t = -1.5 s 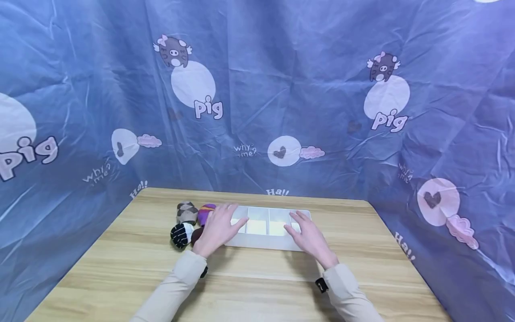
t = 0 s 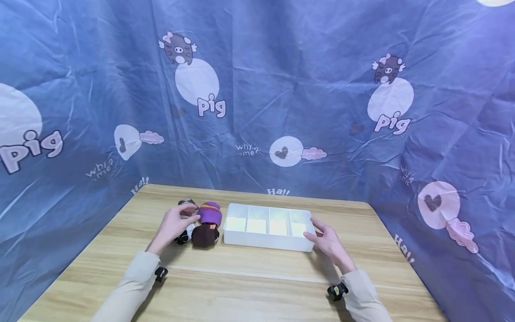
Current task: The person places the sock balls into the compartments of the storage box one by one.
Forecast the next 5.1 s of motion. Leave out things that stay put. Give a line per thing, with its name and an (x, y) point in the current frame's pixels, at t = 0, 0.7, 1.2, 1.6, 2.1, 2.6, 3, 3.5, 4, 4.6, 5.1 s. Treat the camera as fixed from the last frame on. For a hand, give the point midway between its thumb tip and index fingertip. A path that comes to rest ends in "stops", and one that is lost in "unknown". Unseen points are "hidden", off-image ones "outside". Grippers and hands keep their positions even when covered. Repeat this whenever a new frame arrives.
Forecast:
black and white striped sock ball: (183, 235) (183, 235) (182, 233) (181, 234) (180, 227) (187, 215) (200, 213) (214, 212) (228, 213) (236, 215) (238, 218)
left hand: (200, 213) (185, 220) (187, 227) (185, 231) (181, 221) (186, 211) (199, 206) (214, 204) (229, 208) (239, 209) (242, 210)

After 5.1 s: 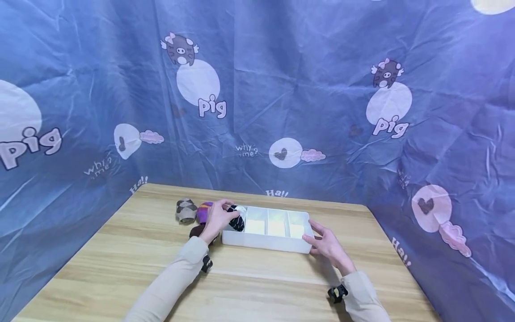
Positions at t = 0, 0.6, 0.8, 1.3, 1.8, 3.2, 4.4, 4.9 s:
dark brown sock ball: (198, 233) (198, 233) (198, 233) (198, 233) (198, 233) (206, 241) (209, 237) (213, 232)
left hand: (241, 210) (241, 210) (240, 211) (239, 213) (231, 213) (209, 235) (212, 231) (213, 224)

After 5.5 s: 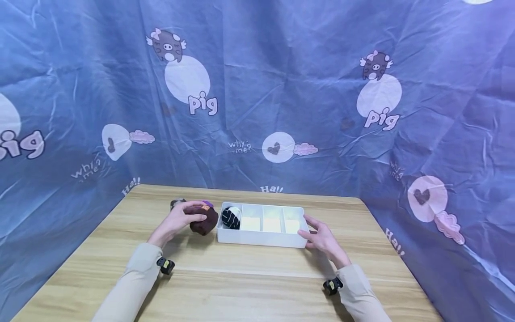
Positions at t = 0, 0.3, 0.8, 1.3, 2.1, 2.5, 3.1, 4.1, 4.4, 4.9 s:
dark brown sock ball: (204, 220) (206, 216) (209, 213) (212, 211) (219, 211) (223, 213) (235, 213) (251, 216) stops
left hand: (208, 213) (210, 209) (213, 205) (217, 205) (224, 204) (228, 205) (240, 206) (256, 211) stops

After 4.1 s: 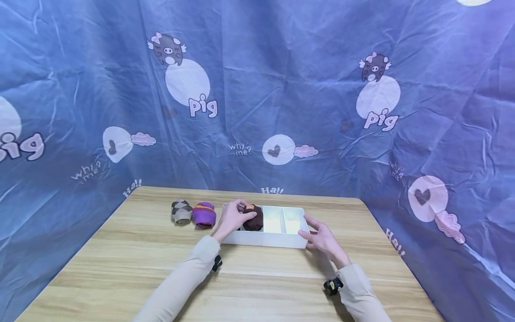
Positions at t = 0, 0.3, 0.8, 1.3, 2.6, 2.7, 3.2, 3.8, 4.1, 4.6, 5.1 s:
left hand: (257, 212) (257, 213) (256, 214) (249, 211) (209, 206) (205, 205) (188, 204) (184, 206) (181, 205) (184, 206) (186, 207)

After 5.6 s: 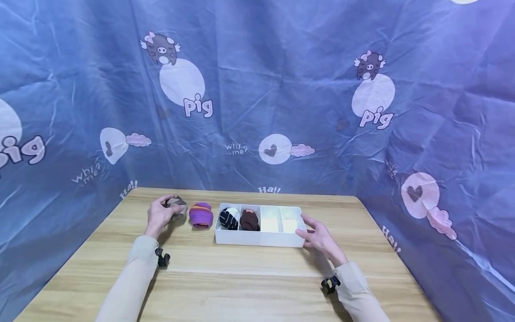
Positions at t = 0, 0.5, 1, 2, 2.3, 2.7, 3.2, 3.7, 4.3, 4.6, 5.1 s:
gray-beige argyle sock ball: (176, 207) (185, 203) (197, 201) (222, 201) (230, 203) (236, 204) (248, 207) (260, 211) (268, 213) (269, 214) (270, 218)
left hand: (181, 202) (190, 197) (203, 196) (228, 197) (237, 199) (243, 199) (256, 201) (268, 205) (276, 208) (278, 209) (276, 214)

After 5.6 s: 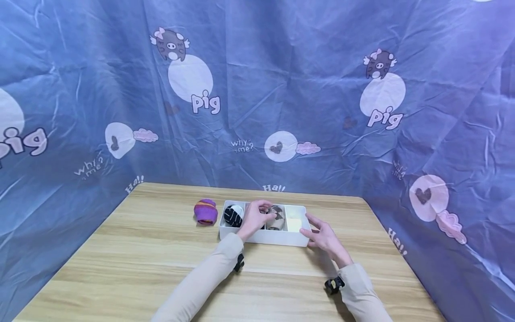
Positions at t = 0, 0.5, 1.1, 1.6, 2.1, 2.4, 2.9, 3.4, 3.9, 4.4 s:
left hand: (280, 212) (275, 208) (252, 207) (234, 209) (218, 201) (211, 199) (204, 204) (209, 207) (209, 208) (209, 203)

